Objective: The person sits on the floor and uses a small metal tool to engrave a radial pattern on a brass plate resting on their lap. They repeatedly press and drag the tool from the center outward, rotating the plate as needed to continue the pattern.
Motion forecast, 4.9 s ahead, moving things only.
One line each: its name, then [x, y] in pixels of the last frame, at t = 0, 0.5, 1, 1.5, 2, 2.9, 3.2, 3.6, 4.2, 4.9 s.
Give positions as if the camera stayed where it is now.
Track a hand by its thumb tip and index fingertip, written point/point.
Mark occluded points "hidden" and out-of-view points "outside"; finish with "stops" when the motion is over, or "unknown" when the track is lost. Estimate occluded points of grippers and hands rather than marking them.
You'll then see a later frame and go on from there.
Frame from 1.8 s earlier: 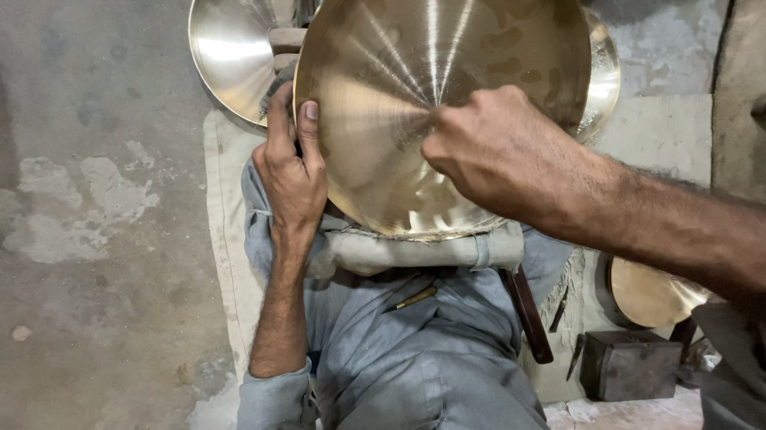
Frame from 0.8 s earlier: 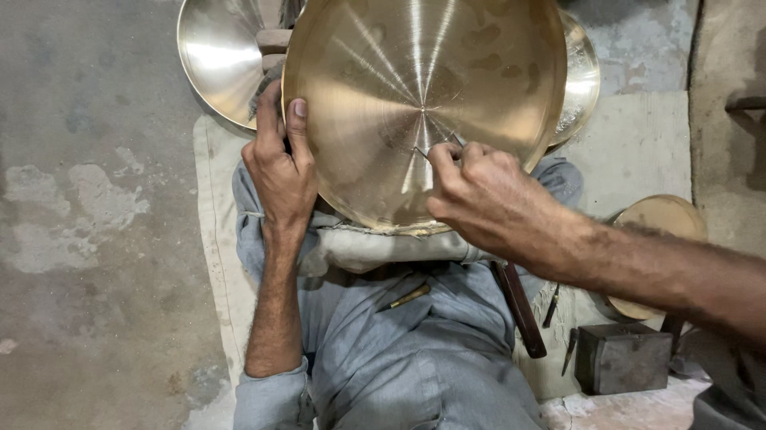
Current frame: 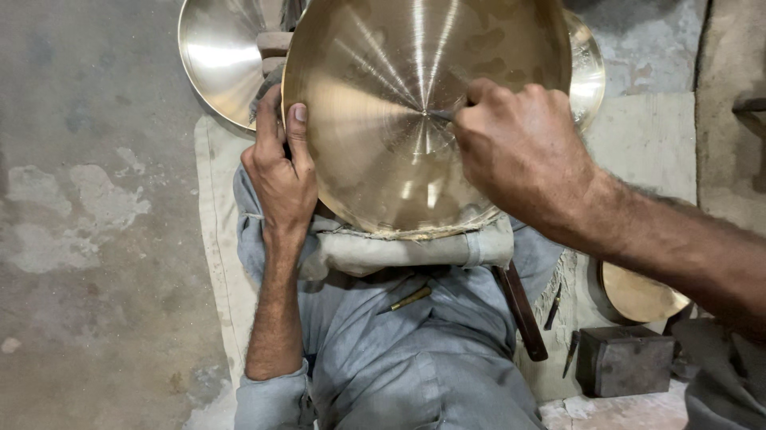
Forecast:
dark metal divider compass: [445, 116] [476, 116] [449, 116] [488, 126] [462, 118] [477, 121] [496, 124] [495, 137] [469, 132] [469, 139]
left hand: [296, 109]/[286, 85] [296, 110]/[287, 88] [297, 112]/[284, 90] [294, 107]/[282, 85] [294, 110]/[284, 89] [283, 85]/[279, 73] [285, 106]/[276, 105] [323, 197]/[305, 210] [416, 138]/[426, 116] [413, 137]/[426, 112]
right hand: [484, 117]/[482, 115] [511, 120]/[471, 100] [500, 122]/[485, 102] [519, 143]/[490, 104] [500, 133]/[484, 106] [505, 135]/[501, 113] [488, 157]/[480, 105] [513, 159]/[493, 133] [490, 147]/[447, 126] [503, 149]/[438, 124]

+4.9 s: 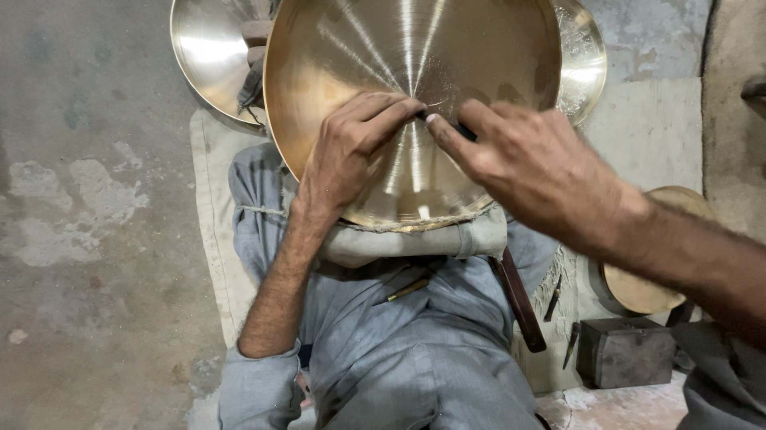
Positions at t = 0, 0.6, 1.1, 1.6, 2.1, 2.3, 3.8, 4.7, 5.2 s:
dark metal divider compass: [461, 128] [425, 122] [417, 109] [443, 130] [423, 121] [426, 134] [426, 110] [424, 113] [465, 120]
left hand: [406, 127]/[418, 101] [367, 133]/[370, 110] [425, 145]/[430, 125] [427, 147]/[445, 131] [424, 131]/[426, 118] [329, 110]/[315, 97] [289, 101]/[266, 87] stops
right hand: [495, 137]/[428, 113] [483, 136]/[434, 110] [459, 109]/[425, 89] [352, 160]/[344, 56] [474, 132]/[440, 113] [453, 144]/[463, 157] [446, 131]/[453, 134] [435, 115]/[438, 111] [483, 120]/[459, 98]

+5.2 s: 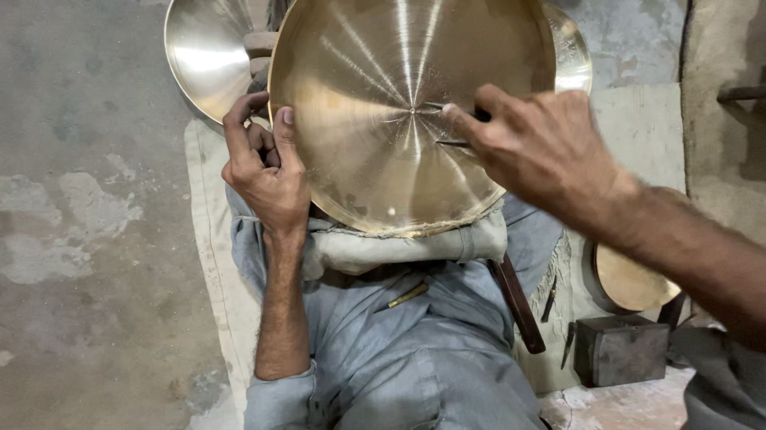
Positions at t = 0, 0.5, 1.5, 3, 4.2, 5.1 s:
dark metal divider compass: [463, 127] [458, 123] [451, 119] [577, 276] hidden [550, 304]
wooden-handled engraving tool: [407, 295] [407, 295] [407, 295] [410, 293] [483, 262] [562, 121]
left hand: [285, 110]/[266, 97] [287, 112]/[265, 99] [285, 106]/[263, 92] [405, 324]/[412, 305] [436, 301]/[434, 275] [302, 172]/[274, 142]
right hand: [481, 127]/[456, 105] [483, 123]/[442, 104] [468, 136]/[446, 104] [597, 252]/[589, 245] [466, 266]/[448, 225] [514, 136]/[514, 142]

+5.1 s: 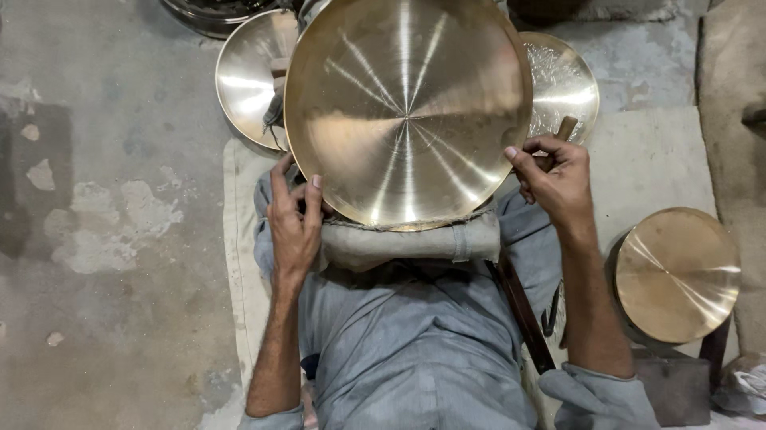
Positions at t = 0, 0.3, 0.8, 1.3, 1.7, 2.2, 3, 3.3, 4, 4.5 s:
wooden-handled engraving tool: [560, 135] [590, 138] [478, 121] [471, 117] [470, 116] [471, 116] [469, 116] [469, 115] [469, 120] [470, 124]
right hand: [514, 149]/[515, 156] [547, 133]/[572, 97] [437, 137]/[436, 124] [428, 130]/[430, 121] [428, 129]/[429, 121] [427, 126]/[431, 117] [427, 125]/[430, 119] [427, 124]/[430, 118] [424, 129]/[430, 122] [424, 132]/[430, 124]

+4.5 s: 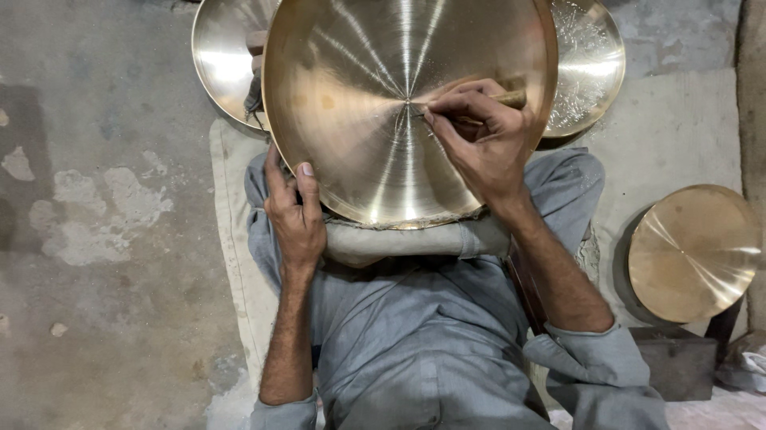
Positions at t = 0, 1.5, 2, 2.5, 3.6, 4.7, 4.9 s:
wooden-handled engraving tool: [480, 106] [483, 122] [483, 125] [484, 134] [484, 143] [486, 155] [486, 157]
right hand: [428, 113]/[434, 104] [432, 129]/[436, 120] [433, 133]/[436, 126] [438, 143]/[439, 134] [437, 153]/[437, 146] [441, 171]/[440, 164] [443, 175]/[442, 168]

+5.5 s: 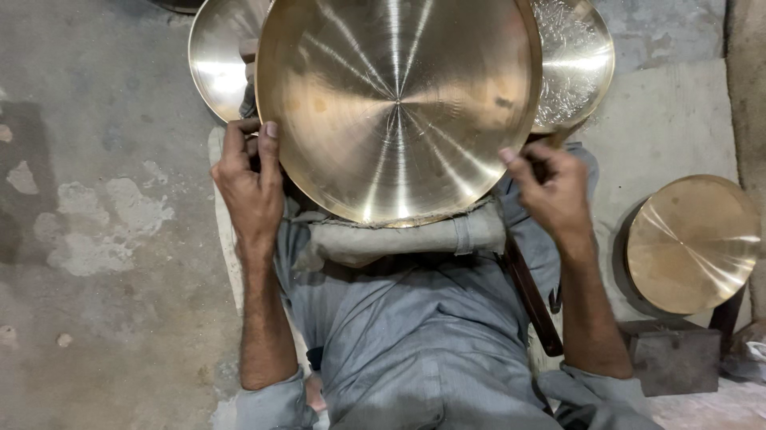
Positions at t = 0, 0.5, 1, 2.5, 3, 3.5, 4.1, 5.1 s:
wooden-handled engraving tool: [551, 143] [551, 19] [487, 107] [471, 103] [471, 104] [472, 109] [471, 122] [477, 142]
left hand: [269, 129]/[266, 132] [291, 173]/[281, 177] [295, 158]/[271, 137] stops
right hand: [510, 152]/[511, 170] [532, 14]/[530, 19] [440, 117]/[441, 99] [419, 112]/[423, 102] [419, 116]/[422, 107] [417, 123]/[422, 113] [424, 135]/[423, 125] [431, 155]/[430, 148]

